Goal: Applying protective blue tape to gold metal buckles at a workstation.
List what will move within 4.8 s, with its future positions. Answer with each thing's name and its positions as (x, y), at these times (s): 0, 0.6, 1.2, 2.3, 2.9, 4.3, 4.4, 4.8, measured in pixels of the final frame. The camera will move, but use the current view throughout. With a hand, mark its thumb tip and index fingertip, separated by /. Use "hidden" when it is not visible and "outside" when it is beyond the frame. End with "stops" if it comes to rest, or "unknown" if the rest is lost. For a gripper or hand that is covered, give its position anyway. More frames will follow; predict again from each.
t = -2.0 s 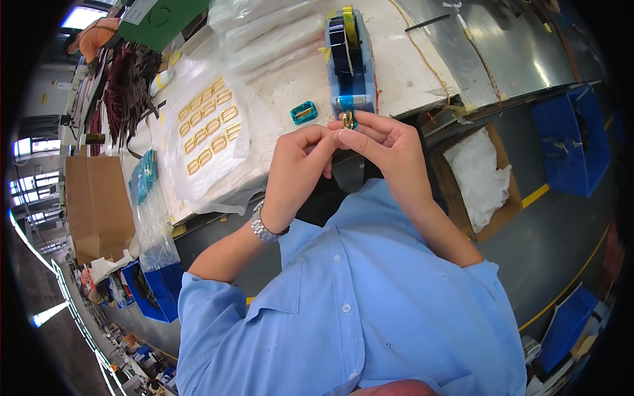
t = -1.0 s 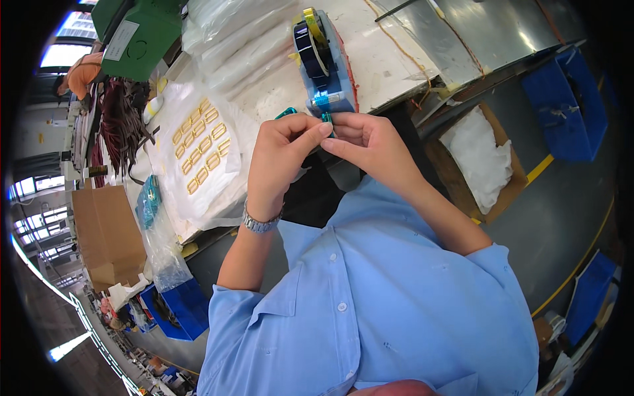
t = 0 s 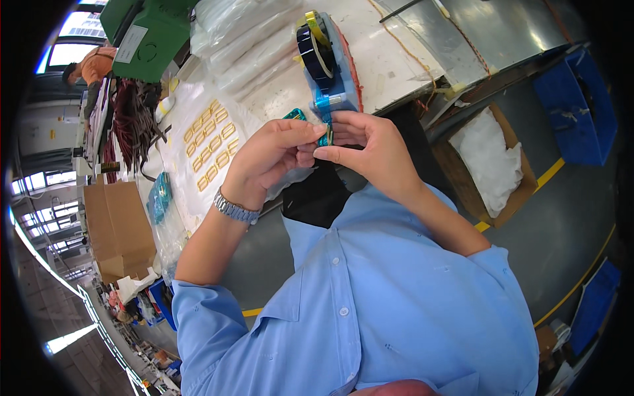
gold metal buckle: (326, 135) (326, 125) (339, 164) (293, 117) stops
gold metal buckle: (223, 159) (223, 159) (223, 159) (223, 159) hidden (325, 162) (329, 164) (337, 159)
blue tape strip: (325, 112) (322, 102) (322, 102) (322, 102) (322, 96) (331, 129) stops
left hand: (321, 124)/(308, 141) (313, 142)/(308, 120) (337, 175)/(335, 154) (280, 131)/(267, 116) (225, 164)/(222, 159) (317, 161)/(320, 160) (321, 162)/(324, 162) (330, 157)/(332, 158)
right hand: (320, 149)/(319, 128) (318, 136)/(319, 124) (353, 160)/(347, 150) (367, 115)/(357, 107) (332, 88)/(339, 91) (345, 172)/(336, 164) stops

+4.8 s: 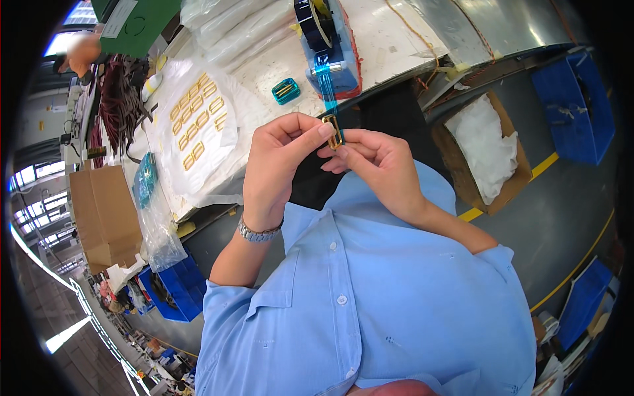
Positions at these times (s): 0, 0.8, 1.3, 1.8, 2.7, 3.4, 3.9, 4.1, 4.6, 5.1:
gold metal buckle: (333, 132) (335, 126) (339, 124) (340, 121) (337, 100) (331, 103) (328, 106) (327, 105) (325, 99) (326, 97)
blue tape strip: (328, 97) (328, 94) (331, 93) (332, 91) (332, 80) (330, 83) (328, 80) (328, 80) (325, 76) (325, 70)
left hand: (326, 128)/(328, 130) (331, 123)/(332, 127) (332, 118)/(341, 118) (334, 117)/(343, 122) (331, 114)/(336, 119) (333, 111)/(337, 118) (329, 102)/(327, 117) (328, 100)/(323, 117) (324, 91)/(316, 108) (299, 86)/(292, 91)
right hand: (342, 148)/(329, 135) (336, 144)/(328, 135) (342, 139)/(332, 132) (342, 144)/(333, 136) (335, 116)/(331, 90) (341, 120)/(333, 119) (330, 125)/(330, 85) (327, 128)/(323, 84) (321, 122)/(328, 83) (319, 117)/(331, 88)

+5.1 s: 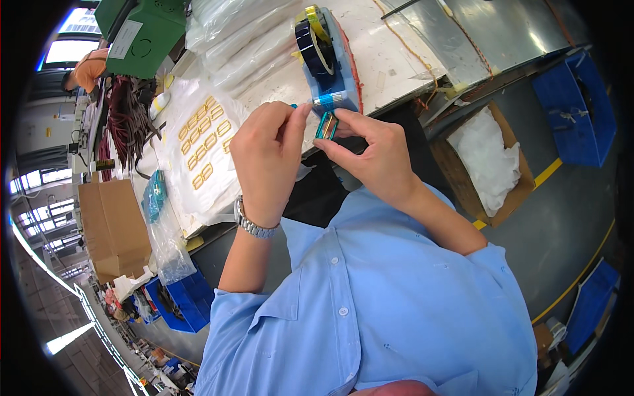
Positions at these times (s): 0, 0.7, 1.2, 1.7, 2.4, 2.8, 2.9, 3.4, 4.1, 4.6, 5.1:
gold metal buckle: (327, 127) (347, 157) (327, 175) (283, 112) (288, 114) stops
gold metal buckle: (198, 181) (198, 181) (198, 181) (198, 181) (198, 181) (198, 181) (198, 181) (197, 182) (192, 180) (278, 183) (336, 169)
blue tape strip: (326, 101) (326, 101) (326, 101) (326, 101) (320, 98) (324, 97) (339, 116) (341, 127) (336, 134) stops
left hand: (302, 115)/(295, 120) (344, 172)/(348, 147) (327, 185)/(322, 161) (288, 123)/(277, 108) (288, 123)/(277, 105) (242, 151)/(232, 138) (214, 162)/(208, 155) (199, 183)/(197, 181) (191, 182)/(187, 181) (265, 167)/(271, 157) (331, 157)/(339, 152)
right hand: (321, 145)/(332, 116) (354, 153)/(352, 156) (335, 160)/(334, 167) (337, 157)/(329, 157) (327, 86)/(331, 92) (350, 112)/(346, 117) (358, 140)/(355, 144) (351, 157)/(349, 163) (345, 169)/(339, 171) (344, 170)/(337, 168) (357, 167)/(349, 165)

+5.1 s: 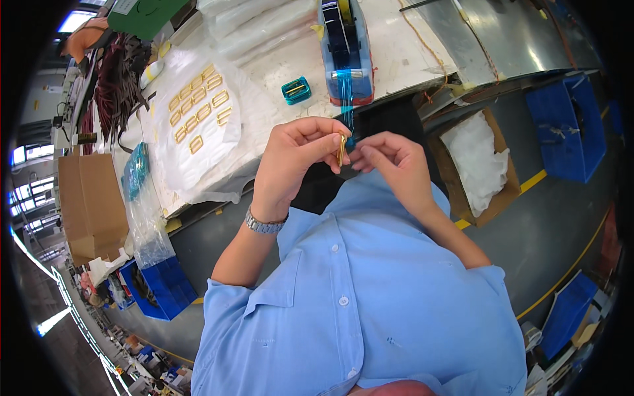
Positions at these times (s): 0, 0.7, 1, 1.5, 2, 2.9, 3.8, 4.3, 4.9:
gold metal buckle: (342, 149) (318, 164) (327, 152) (342, 130) (345, 130) (348, 127) (351, 128) (348, 122) (345, 110)
blue tape strip: (347, 109) (350, 103) (348, 104) (343, 99) (344, 97) (344, 95) (346, 96) (345, 92) (344, 87)
left hand: (339, 136)/(347, 133) (311, 159)/(310, 153) (316, 146)/(315, 150) (338, 116)/(334, 127) unknown
right hand: (362, 151)/(353, 148) (353, 132)/(338, 126) (353, 133)/(339, 127) (353, 142)/(334, 128) (354, 143)/(334, 129) (342, 142)/(333, 130) (351, 143)/(337, 135) (348, 153)/(343, 142) (343, 128)/(340, 99)

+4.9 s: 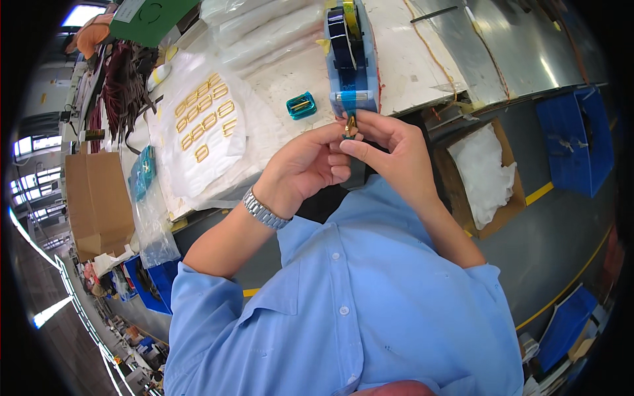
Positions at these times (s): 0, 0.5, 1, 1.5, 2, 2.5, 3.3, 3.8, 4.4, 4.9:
gold metal buckle: (350, 127) (351, 126) (351, 134) (348, 132) (347, 120) (349, 121) (341, 168) (335, 182) (300, 100) (299, 101)
blue tape strip: (350, 104) (349, 108) (350, 112) (348, 105) (348, 100) (349, 94) stops
left hand: (344, 123)/(352, 134) (349, 146)/(347, 136) (345, 149)/(345, 146) (346, 130)/(343, 140) (336, 106)/(330, 124) (317, 122)/(317, 114) (339, 183)/(336, 156) (329, 192)/(330, 169) (299, 111)/(293, 92) (201, 132)/(198, 125)
right hand: (346, 146)/(345, 115) (351, 142)/(345, 120) (355, 146)/(344, 144) (346, 155)/(346, 117) (340, 138)/(341, 112) (344, 136)/(344, 115) (356, 164)/(346, 155) (341, 167)/(338, 177) (370, 145)/(355, 146) (357, 83)/(363, 86)

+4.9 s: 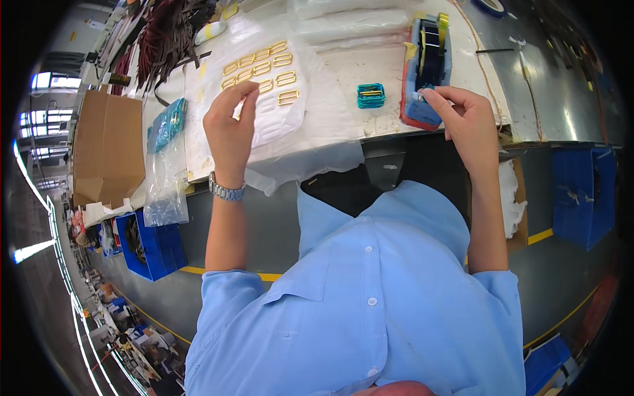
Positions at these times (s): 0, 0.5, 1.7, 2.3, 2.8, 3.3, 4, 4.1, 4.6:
gold metal buckle: (245, 116) (243, 115) (408, 163) (410, 161) (411, 156) (412, 157) (406, 147) (408, 147) (413, 138)
blue tape strip: (423, 94) (422, 128) (416, 128) (418, 125) (417, 124) (417, 125) (416, 117) (417, 116) (422, 114)
left hand: (257, 94)/(254, 87) (243, 123)/(242, 119) (403, 154)/(401, 157) (407, 151)/(404, 154) (397, 143)/(397, 144) (404, 150)/(411, 149) (397, 143)/(405, 151) (398, 143)/(405, 152) (407, 135)/(408, 148)
right hand: (430, 91)/(429, 96) (421, 150)/(413, 155) (407, 176)/(398, 160) (405, 174)/(397, 162) (408, 170)/(401, 158) (412, 170)/(402, 159) (406, 167)/(417, 144) (407, 165)/(419, 139) (408, 151)/(409, 123)

